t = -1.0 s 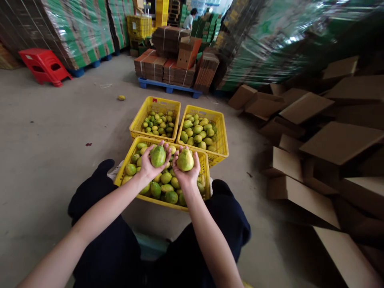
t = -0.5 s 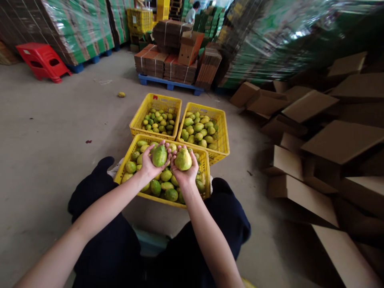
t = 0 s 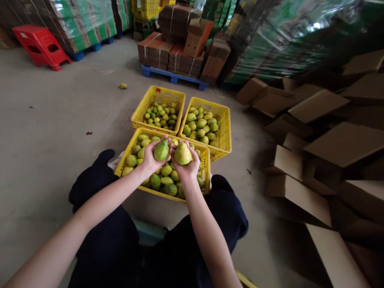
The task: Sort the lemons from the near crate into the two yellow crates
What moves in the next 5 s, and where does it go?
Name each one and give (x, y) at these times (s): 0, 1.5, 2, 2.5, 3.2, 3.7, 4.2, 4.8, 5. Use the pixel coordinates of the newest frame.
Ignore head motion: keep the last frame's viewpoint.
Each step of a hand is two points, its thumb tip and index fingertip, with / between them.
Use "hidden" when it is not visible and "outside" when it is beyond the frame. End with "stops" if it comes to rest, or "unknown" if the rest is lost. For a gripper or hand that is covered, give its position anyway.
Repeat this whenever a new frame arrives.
pale yellow lemon: (183, 154) (208, 161) (164, 200) hidden hidden hidden hidden hidden hidden
large yellow-green lemon: hidden hidden hidden hidden hidden (173, 141) (152, 159) (137, 146) (144, 148)
left hand: (161, 141)/(165, 135) (148, 140)/(147, 132) (149, 171)/(151, 167) (153, 170)/(157, 168) (152, 178)/(156, 172) (156, 163)/(155, 152) (152, 147)/(152, 150) (132, 135)/(138, 135) (139, 136)/(143, 137)
right hand: (188, 147)/(187, 142) (214, 156)/(215, 151) (159, 191)/(157, 193) (215, 134)/(217, 135) (175, 151)/(175, 142) (170, 146)/(176, 138) (173, 161)/(174, 157) (174, 180)/(176, 171) (175, 179)/(177, 173)

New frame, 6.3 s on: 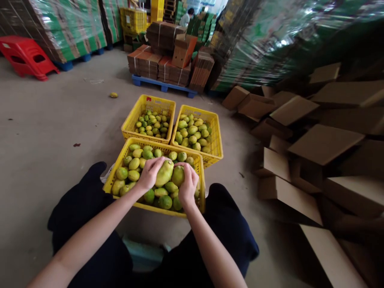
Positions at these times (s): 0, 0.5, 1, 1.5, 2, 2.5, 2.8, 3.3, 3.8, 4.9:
large yellow-green lemon: (164, 172) (166, 176) (155, 167) (160, 167) (158, 179) (164, 162) (166, 165) (166, 166) (174, 171) (173, 167)
small yellow lemon: (178, 175) (179, 180) (176, 173) (164, 168) (152, 162) (149, 162) (150, 163) (148, 166) (153, 165) (155, 161)
left hand: (166, 157)/(172, 165) (165, 169)/(174, 174) (151, 156)/(162, 153) (156, 155)/(163, 148) (150, 154)/(152, 157) (148, 148)/(157, 152) (150, 149)/(158, 154) (149, 151)/(148, 151) (148, 155)/(152, 155) (151, 144)/(156, 153)
right hand: (185, 163)/(175, 169) (184, 177)/(174, 174) (179, 163)/(174, 163) (158, 166)/(161, 157) (146, 191)/(157, 165) (157, 167)/(163, 150) (159, 171)/(165, 154) (157, 170)/(164, 159) (176, 159)/(172, 162) (178, 163)/(175, 158)

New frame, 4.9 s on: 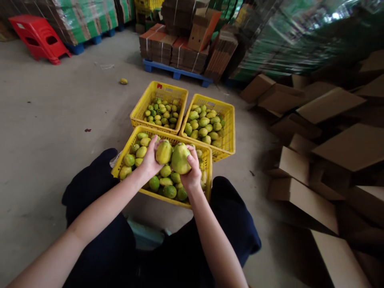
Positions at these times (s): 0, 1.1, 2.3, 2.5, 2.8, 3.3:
large yellow-green lemon: (181, 158) (184, 157) (184, 157) (189, 159) (198, 159) (224, 163)
small yellow lemon: (163, 151) (161, 148) (166, 148) (170, 154) (170, 153) (169, 125)
left hand: (160, 133)/(165, 143) (158, 138)/(167, 138) (166, 138)/(171, 135) (176, 152)/(174, 140) (177, 148)/(175, 145) (150, 130)/(154, 129)
right hand: (187, 154)/(185, 149) (194, 148)/(186, 146) (197, 147)/(188, 145) (198, 152)/(197, 144) (212, 150)/(207, 146) (234, 155)/(224, 151)

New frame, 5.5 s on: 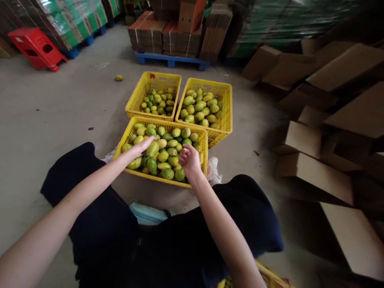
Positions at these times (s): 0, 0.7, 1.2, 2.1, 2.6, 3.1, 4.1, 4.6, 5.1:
yellow-green lemon: hidden (200, 143) (199, 143) (180, 132) (182, 127) (179, 121) (174, 132) (176, 128) (155, 127)
green lemon with a pale side: hidden hidden hidden (157, 161) (162, 129) (158, 122) (157, 130) (149, 129) (148, 140)
left hand: (156, 137)/(159, 144) (142, 161)/(144, 162) (133, 161)/(137, 158) (159, 167)/(158, 157) (164, 132)/(164, 122) (161, 132)/(163, 113) (158, 118)/(163, 123) (151, 114)/(158, 122) (151, 120)/(159, 122)
right hand: (183, 142)/(188, 152) (201, 132)/(200, 131) (200, 133)/(200, 132) (189, 129)/(186, 116) (187, 121)/(185, 124) (173, 127)/(187, 116) (176, 125)/(175, 127) (176, 124)/(178, 121) (140, 147)/(147, 132)

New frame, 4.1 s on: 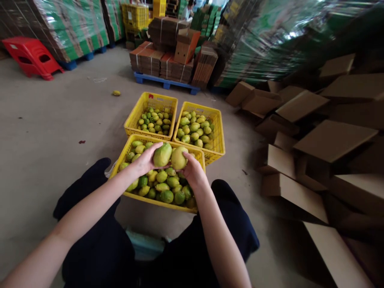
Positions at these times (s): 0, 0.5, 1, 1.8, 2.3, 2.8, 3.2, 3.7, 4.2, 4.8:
yellow-green lemon: (179, 158) (181, 153) (159, 150) (157, 154) (153, 148) (156, 145) (158, 149) (154, 147) (151, 146) (161, 154)
green lemon with a pale side: (162, 154) (156, 154) (153, 165) (171, 157) (170, 158) (177, 159) (180, 159) (182, 160) (189, 156) (180, 158)
left hand: (164, 143)/(168, 147) (158, 139)/(165, 147) (157, 144)/(163, 145) (154, 140)/(164, 149) (150, 139)/(157, 140) (153, 136)/(162, 140) (157, 136)/(168, 140) (152, 136)/(162, 134) (147, 135)/(155, 129) (160, 141)/(165, 136)
right hand: (182, 151)/(179, 152) (182, 151)/(182, 146) (145, 172)/(153, 155) (170, 161)/(172, 149) (173, 152)/(176, 153) (180, 151)/(176, 151) (188, 145)/(180, 149) (187, 148)/(182, 147) (199, 145)/(195, 139) (190, 145)/(185, 142)

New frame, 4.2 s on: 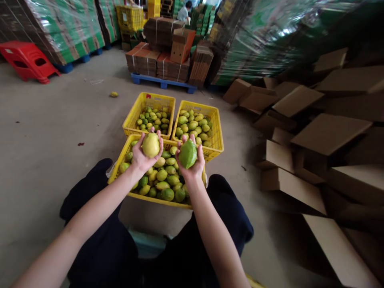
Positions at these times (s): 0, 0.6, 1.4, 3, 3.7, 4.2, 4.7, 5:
yellow-green lemon: (151, 145) (160, 152) (158, 147) (157, 151) (158, 238) hidden hidden hidden
green lemon with a pale side: (188, 154) (179, 156) (178, 150) (173, 155) (224, 154) (206, 157) (170, 203) hidden
left hand: (146, 134)/(154, 128) (159, 140)/(163, 135) (153, 141)/(161, 138) (152, 138)/(161, 139) (177, 245)/(165, 248) (153, 148)/(160, 153) (151, 177)/(151, 175) (151, 175)/(153, 170)
right hand: (198, 142)/(193, 137) (189, 142)/(183, 140) (186, 145)/(183, 144) (182, 148)/(178, 148) (236, 147)/(228, 144) (212, 148)/(205, 147) (164, 211)/(161, 198) (213, 144)/(216, 146)

